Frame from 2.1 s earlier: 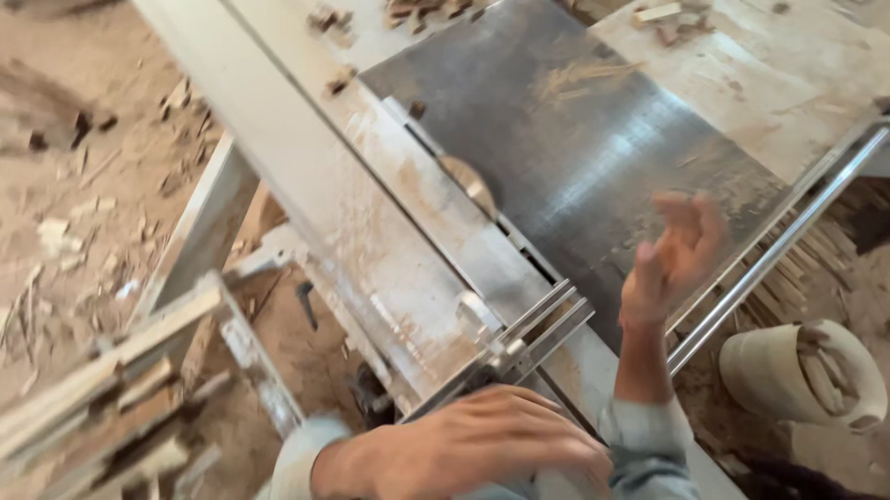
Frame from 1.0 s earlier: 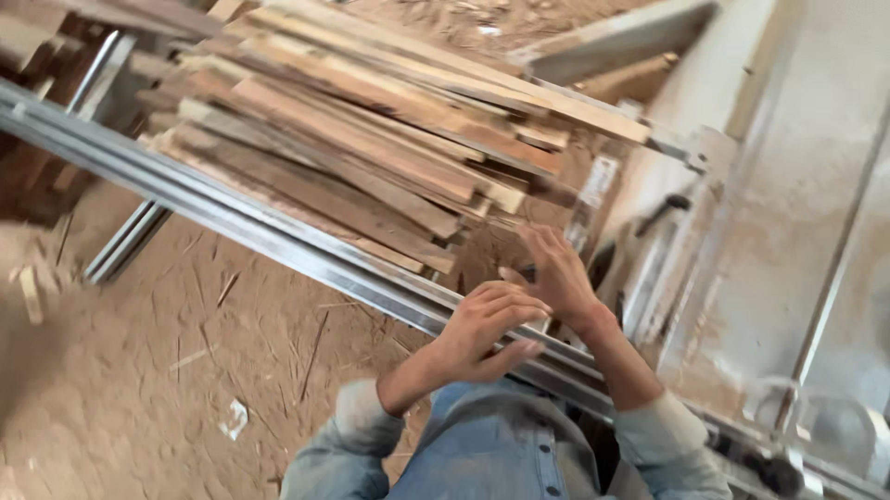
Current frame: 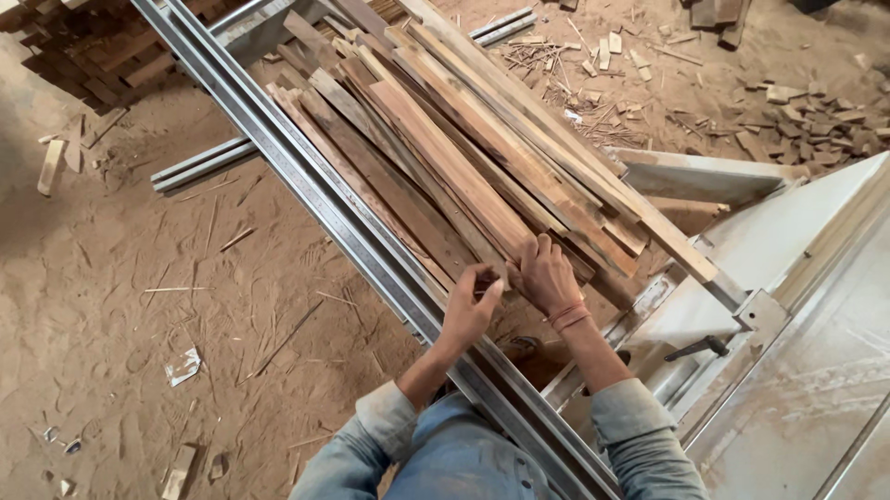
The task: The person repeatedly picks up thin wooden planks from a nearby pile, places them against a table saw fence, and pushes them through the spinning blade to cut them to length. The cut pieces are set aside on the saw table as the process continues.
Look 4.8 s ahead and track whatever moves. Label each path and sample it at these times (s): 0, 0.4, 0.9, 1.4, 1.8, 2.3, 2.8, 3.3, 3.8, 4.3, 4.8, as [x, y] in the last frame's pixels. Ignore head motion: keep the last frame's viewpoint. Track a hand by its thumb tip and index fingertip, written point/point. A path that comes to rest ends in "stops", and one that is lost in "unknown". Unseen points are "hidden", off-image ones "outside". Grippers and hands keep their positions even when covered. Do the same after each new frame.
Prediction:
bundle of thin wooden planks: [452, 174] [424, 190] [406, 206] [408, 237] [419, 250] [434, 246] [487, 285] [821, 284] outside [794, 356] [694, 375]
single thin wooden plank: [410, 174] [410, 174] [410, 174] [452, 207] [460, 271] hidden hidden hidden hidden hidden hidden
left hand: [499, 282]/[495, 269] [474, 266]/[477, 253] [432, 298]/[438, 287] [425, 319]/[431, 302] [457, 344]/[440, 322] [437, 332]/[458, 317] [434, 288]/[492, 266] [682, 431]/[720, 406] outside/[821, 474] [693, 410]/[735, 387] [620, 383]/[700, 364]
right hand: [507, 261]/[534, 242] [475, 307]/[496, 266] [449, 323]/[454, 295] [488, 267]/[497, 251] [499, 327]/[488, 310] [467, 382]/[497, 318] [511, 459]/[547, 379] [641, 431]/[756, 447] [733, 483]/[788, 487] [687, 455]/[785, 469] [648, 417]/[711, 409]

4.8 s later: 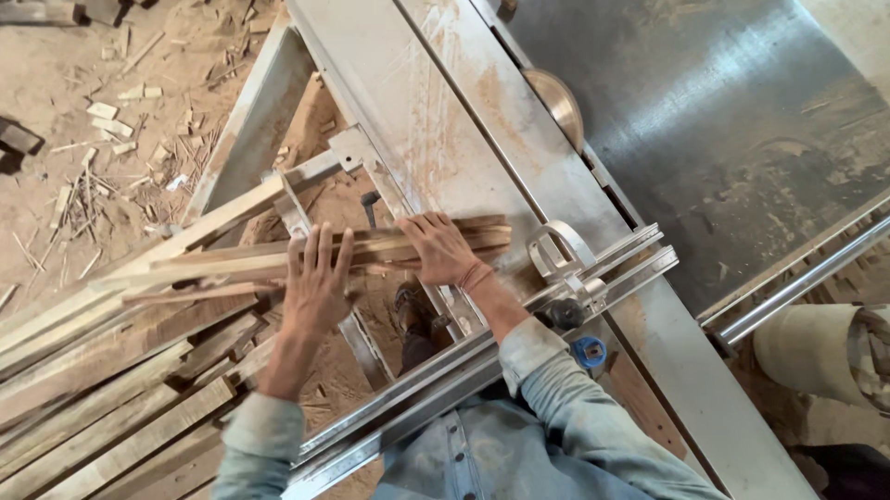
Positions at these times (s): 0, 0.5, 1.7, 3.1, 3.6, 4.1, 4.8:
bundle of thin wooden planks: [334, 256] [320, 252] [530, 271] [525, 283] [541, 274] [543, 266] [536, 278]
curved metal flip stop: [563, 254] [563, 254] [576, 284] [587, 274] [579, 271] stops
sliding saw table with metal fence: [466, 139] [466, 139] [502, 156] [489, 181] [489, 181] [479, 171] [479, 161]
left hand: [365, 293]/[350, 226] [333, 270]/[332, 221] [529, 296]/[511, 266] [465, 313]/[455, 304] [512, 311]/[501, 272] stops
right hand: [399, 278]/[399, 223] [414, 276]/[410, 212] [593, 331]/[597, 293] [601, 314]/[617, 278] [592, 300]/[588, 265] [545, 268]/[557, 239] [544, 286]/[558, 247]

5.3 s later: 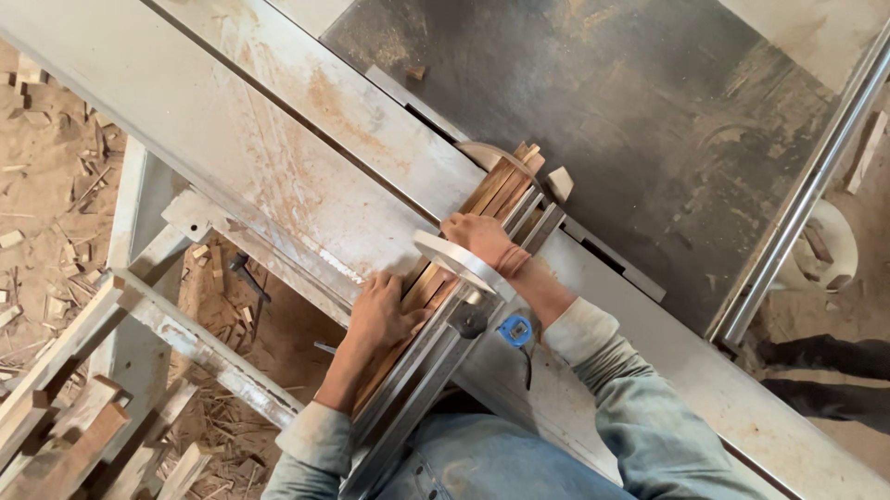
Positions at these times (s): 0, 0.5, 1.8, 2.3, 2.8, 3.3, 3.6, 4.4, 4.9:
bundle of thin wooden planks: [434, 285] [404, 275] [650, 70] [563, 102] [555, 120] [530, 124] [525, 125] [532, 134] [528, 136]
left hand: [428, 313]/[403, 277] [429, 310]/[405, 258] [506, 219]/[472, 154] [492, 234]/[457, 196] [469, 266]/[453, 226] [465, 274]/[453, 247] stops
right hand: [444, 262]/[450, 233] [507, 314]/[501, 295] [625, 119]/[601, 71] [607, 82]/[638, 70] [572, 51]/[607, 33] [572, 69]/[593, 60] [613, 76]/[603, 49] [589, 96]/[568, 75] [590, 96]/[575, 82]

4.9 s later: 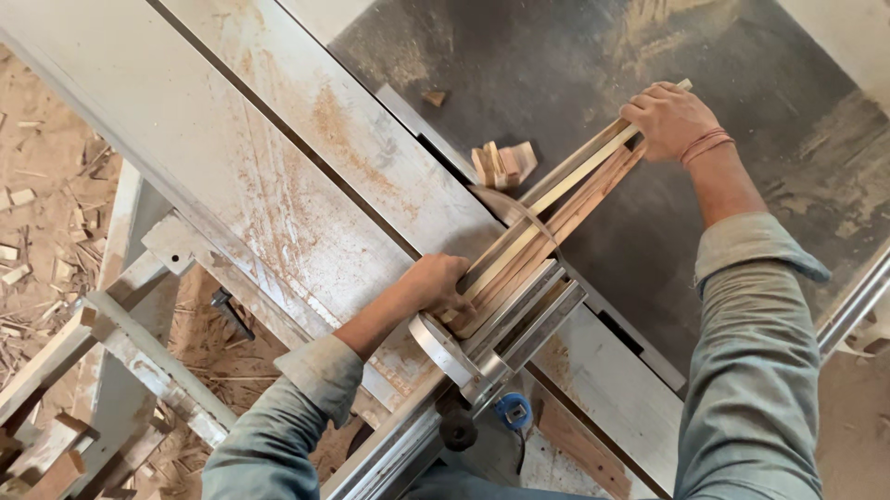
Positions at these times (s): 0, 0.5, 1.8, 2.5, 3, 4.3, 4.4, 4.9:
bundle of thin wooden planks: [556, 208] [565, 83] [685, 174] [685, 174] [685, 174] [555, 214] [562, 216] [529, 247]
bundle of short wood pieces: hidden [499, 272] [500, 280] [490, 283] [773, 330] hidden hidden hidden
left hand: [472, 314]/[457, 282] [470, 312]/[455, 283] [471, 321]/[452, 279] [450, 301]/[458, 272] [474, 321]/[484, 293] [474, 278]/[475, 246] [489, 274]/[487, 246] [475, 306]/[452, 287]
right hand: [639, 133]/[623, 114] [607, 135]/[629, 93] [637, 240]/[636, 231] [482, 262]/[525, 235] [774, 295]/[857, 297] [616, 200]/[617, 138] [614, 182]/[642, 134] [581, 203]/[599, 182]

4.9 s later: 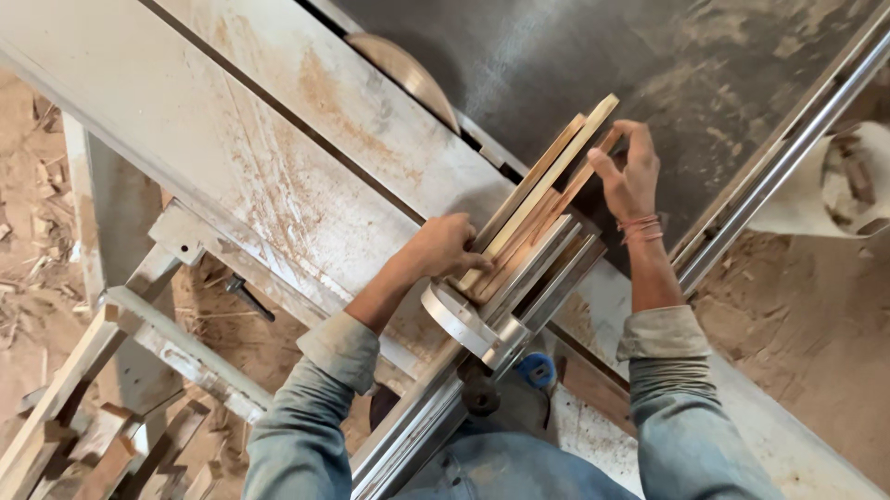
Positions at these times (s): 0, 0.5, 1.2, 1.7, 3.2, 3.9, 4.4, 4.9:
bundle of thin wooden planks: [540, 206] [540, 203] [537, 197] [538, 202] [536, 209] [533, 234] [532, 249] [515, 241]
sliding saw table with metal fence: [334, 181] [334, 181] [334, 181] [334, 181] [341, 175] [335, 169] [325, 160] [332, 158]
left hand: [488, 269]/[464, 251] [485, 278]/[452, 266] [490, 279]/[457, 266] [490, 277]/[458, 262] [488, 261]/[462, 244] [491, 254]/[466, 236] [490, 252]/[463, 238] [493, 253]/[469, 227]
right hand: [595, 149]/[615, 124] [591, 176]/[588, 159] [551, 203]/[557, 195] [614, 210]/[632, 183] [500, 300]/[498, 289] [506, 291]/[502, 280] [503, 286]/[502, 282] [534, 255]/[531, 254]

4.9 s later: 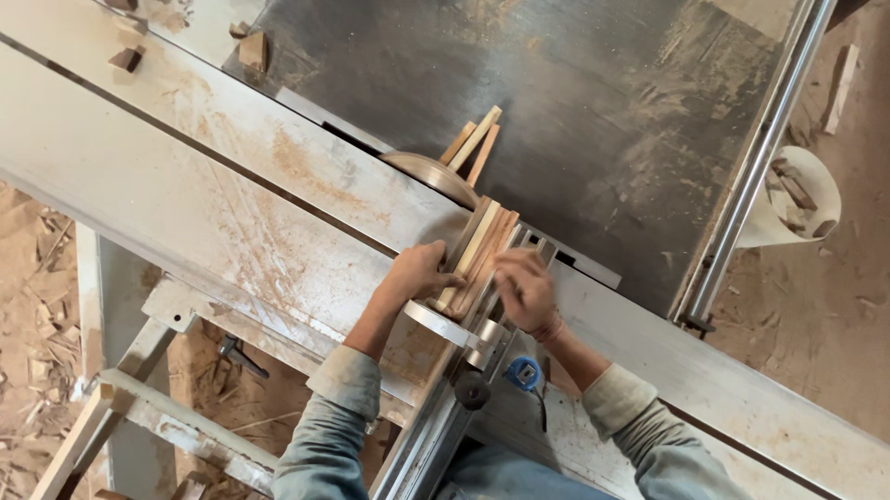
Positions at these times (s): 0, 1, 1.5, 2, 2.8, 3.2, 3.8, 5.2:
bundle of thin wooden planks: [476, 258] [492, 286] [750, 239] hidden hidden hidden hidden hidden
sliding saw table with metal fence: [306, 222] [278, 218] stops
left hand: [463, 283]/[437, 264] [441, 293]/[459, 266] [443, 379]/[430, 355] [386, 451]/[376, 447] outside outside outside outside
right hand: [496, 271]/[493, 272] [468, 292]/[484, 265] [746, 216]/[796, 206] unknown

